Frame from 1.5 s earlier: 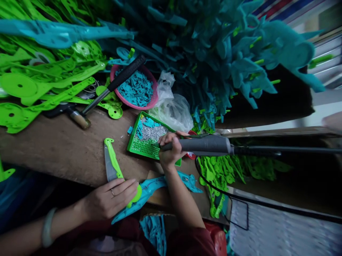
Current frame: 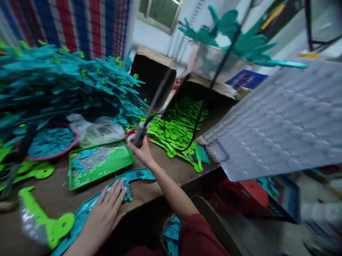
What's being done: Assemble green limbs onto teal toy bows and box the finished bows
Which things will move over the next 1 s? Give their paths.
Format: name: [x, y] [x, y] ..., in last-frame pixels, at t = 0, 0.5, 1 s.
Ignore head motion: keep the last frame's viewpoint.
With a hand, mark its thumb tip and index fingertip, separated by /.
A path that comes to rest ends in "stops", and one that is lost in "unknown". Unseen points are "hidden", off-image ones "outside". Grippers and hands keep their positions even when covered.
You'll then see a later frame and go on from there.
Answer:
gray electric screwdriver: [141, 134] [125, 136] [125, 136]
left hand: [124, 209]/[127, 189] [112, 197]/[120, 188] [117, 202]/[120, 189]
right hand: [129, 145]/[135, 137] [162, 210]/[162, 210] [178, 225]/[176, 229]

